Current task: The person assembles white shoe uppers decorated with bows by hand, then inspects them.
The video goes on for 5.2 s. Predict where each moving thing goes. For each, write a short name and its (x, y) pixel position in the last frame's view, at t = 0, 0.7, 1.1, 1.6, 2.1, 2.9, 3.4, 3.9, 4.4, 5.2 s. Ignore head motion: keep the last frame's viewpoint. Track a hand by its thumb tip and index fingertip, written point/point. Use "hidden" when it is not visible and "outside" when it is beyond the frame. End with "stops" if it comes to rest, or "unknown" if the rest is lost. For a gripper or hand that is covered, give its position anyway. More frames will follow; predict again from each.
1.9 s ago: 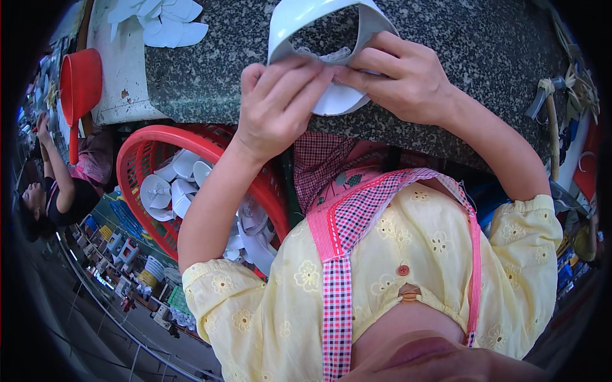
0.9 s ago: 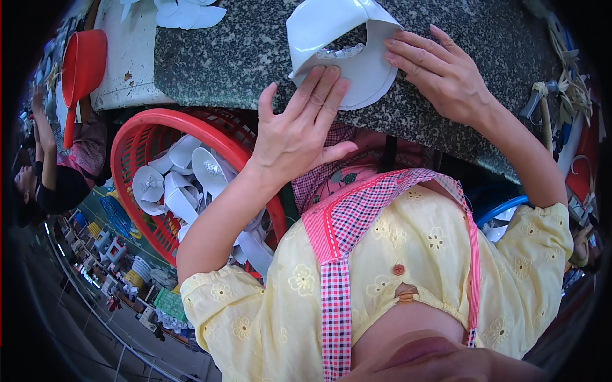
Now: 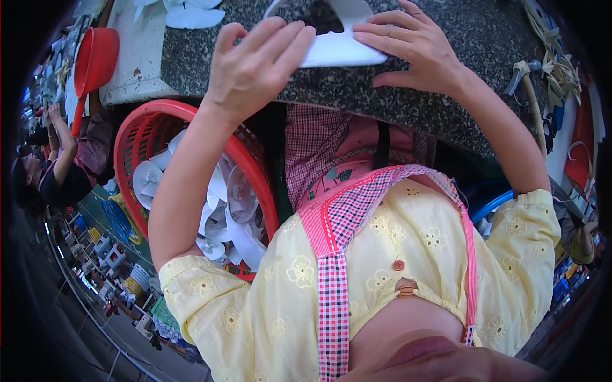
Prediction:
white shoe upper with rhinestone bow: (330, 31) (399, 36) (354, 14) (359, 18) (349, 24) (354, 17) outside (419, 41) (415, 49) (409, 49)
left hand: (287, 52)/(309, 28) (372, 52)/(377, 30) (329, 55)/(340, 37) (343, 47)/(343, 40) (325, 61)/(336, 51) (325, 62)/(354, 37) outside outside (388, 33)/(387, 12) (376, 16)/(382, 15)
right hand: (377, 68)/(359, 35) (438, 10)/outside (394, 59)/(384, 46) (374, 67)/(361, 53) (383, 76)/(370, 62) (420, 66)/(408, 40) (452, 4)/outside outside (475, 49)/(450, 24) (448, 32)/(430, 33)

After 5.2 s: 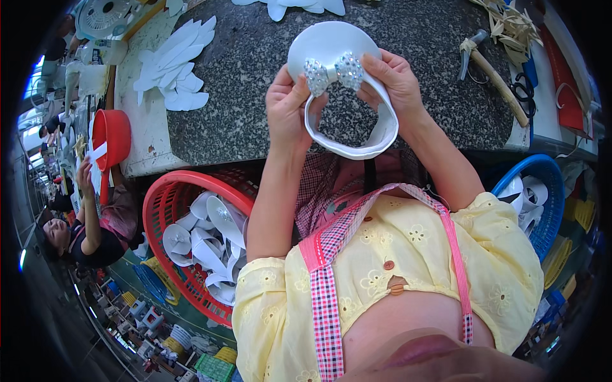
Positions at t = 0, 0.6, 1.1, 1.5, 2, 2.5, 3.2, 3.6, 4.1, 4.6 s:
white shoe upper with rhinestone bow: (341, 86) (332, 80) (343, 103) (347, 96) (348, 103) (344, 104) (350, 92) (335, 81) (332, 68) (301, 42)
left hand: (305, 71)/(311, 67) (268, 55)/(318, 59) (324, 84)/(336, 83) (338, 77)/(338, 74) (331, 82)/(345, 80) (335, 88)/(334, 80) (303, 124)/(337, 112) (319, 117)/(323, 94) (291, 85)/(304, 61) (257, 40)/(277, 24)
right hand: (367, 55)/(356, 63) (346, 30)/(338, 28) (354, 34)/(349, 43) (351, 40)/(361, 51) (355, 39)/(355, 46) (342, 51)/(344, 58) (354, 19)/(362, 34) (343, 19)/(349, 30) (371, 23)/(368, 30) (332, 52)/(334, 28)

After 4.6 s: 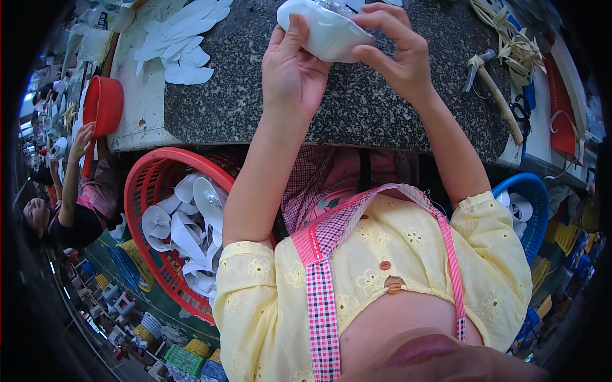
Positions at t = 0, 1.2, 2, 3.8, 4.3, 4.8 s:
white shoe upper with rhinestone bow: (327, 29) (327, 80) (323, 82) (357, 49) (344, 26) (347, 34)
left hand: (285, 18)/(303, 9) (320, 114)/(329, 99) (327, 114)/(329, 105) (355, 80)/(353, 80) (356, 83)/(347, 80) (366, 85)/(348, 86)
right hand: (358, 43)/(362, 22) (366, 106)/(354, 92) (347, 102)/(348, 99) (368, 42)/(349, 40) (359, 62)/(347, 47) (357, 31)/(349, 28)

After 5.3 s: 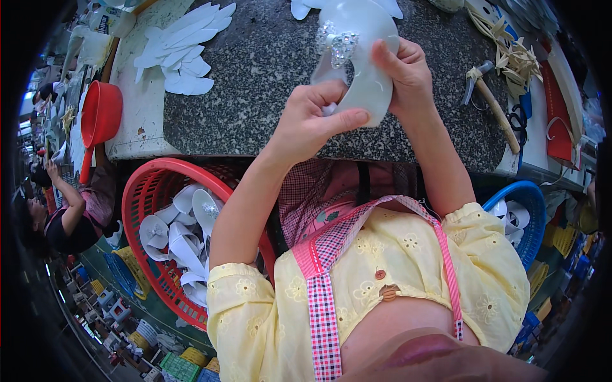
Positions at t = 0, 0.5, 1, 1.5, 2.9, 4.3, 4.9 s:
white shoe upper with rhinestone bow: (356, 57) (342, 58) (361, 65) (353, 82) (325, 42) (339, 56) (329, 62)
left hand: (368, 113)/(365, 106) (255, 54)/(294, 52) (345, 65)/(343, 63) (340, 58)/(339, 64) (316, 43)/(315, 48) (328, 33)/(329, 36) (334, 100)/(336, 84)
right hand: (379, 42)/(364, 47) (397, 31)/(373, 30) (398, 13)/(392, 20) (372, 22)/(374, 35) (331, 76)/(333, 72) (339, 82)/(342, 84) (367, 97)/(366, 90)

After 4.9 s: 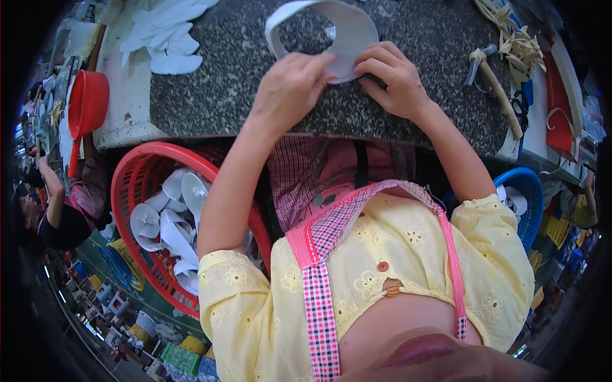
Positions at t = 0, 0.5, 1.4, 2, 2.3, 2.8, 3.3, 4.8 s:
white shoe upper with rhinestone bow: (325, 38) (325, 52) (320, 49) (319, 53) (318, 52) (322, 46) (363, 80) (365, 59)
left hand: (330, 77)/(332, 61) (320, 90)/(324, 81) (322, 70)/(320, 68) (319, 91)/(323, 76) (318, 101)/(323, 78) (306, 86)/(321, 70) (363, 68)/(358, 59) (315, 43)/(334, 33)
right hand: (365, 75)/(364, 66) (357, 99)/(349, 87) (350, 106)/(339, 80) (354, 105)/(343, 86) (348, 99)/(329, 73) (377, 99)/(363, 74) (380, 29)/(377, 38) (407, 36)/(390, 38)

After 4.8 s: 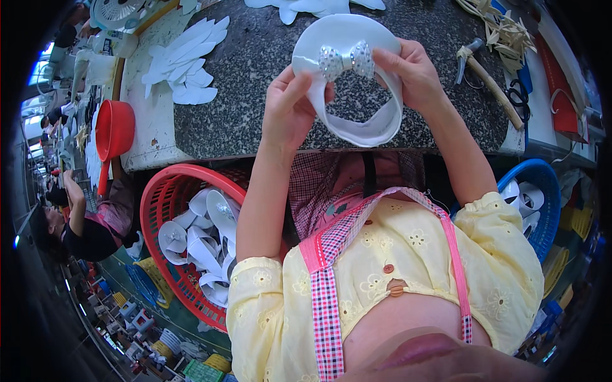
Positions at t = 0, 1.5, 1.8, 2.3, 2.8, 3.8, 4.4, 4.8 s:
white shoe upper with rhinestone bow: (348, 76) (576, 214) (529, 225) hidden hidden hidden hidden hidden
white shoe upper with rhinestone bow: (222, 212) (222, 212) (222, 212) (222, 212) (230, 209) (199, 226) (199, 83) (291, 68)
white shoe upper with rhinestone bow: hidden hidden hidden (256, 276) (256, 276) (238, 269) (258, 254) (258, 254)
left hand: (303, 70)/(320, 58) (406, 104)/(415, 104) (403, 117)/(413, 115) (149, 266)/(148, 260) (235, 208)/(211, 197) (166, 236)/(166, 230) (210, 117)/(198, 117) (298, 117)/(292, 110)
right hand: (381, 49)/(369, 53) (580, 210)/(586, 211) (541, 199)/(547, 200) (457, 110)/(448, 96) (275, 213)/(252, 211) (251, 245)/(244, 248) (283, 191)/(276, 182) outside

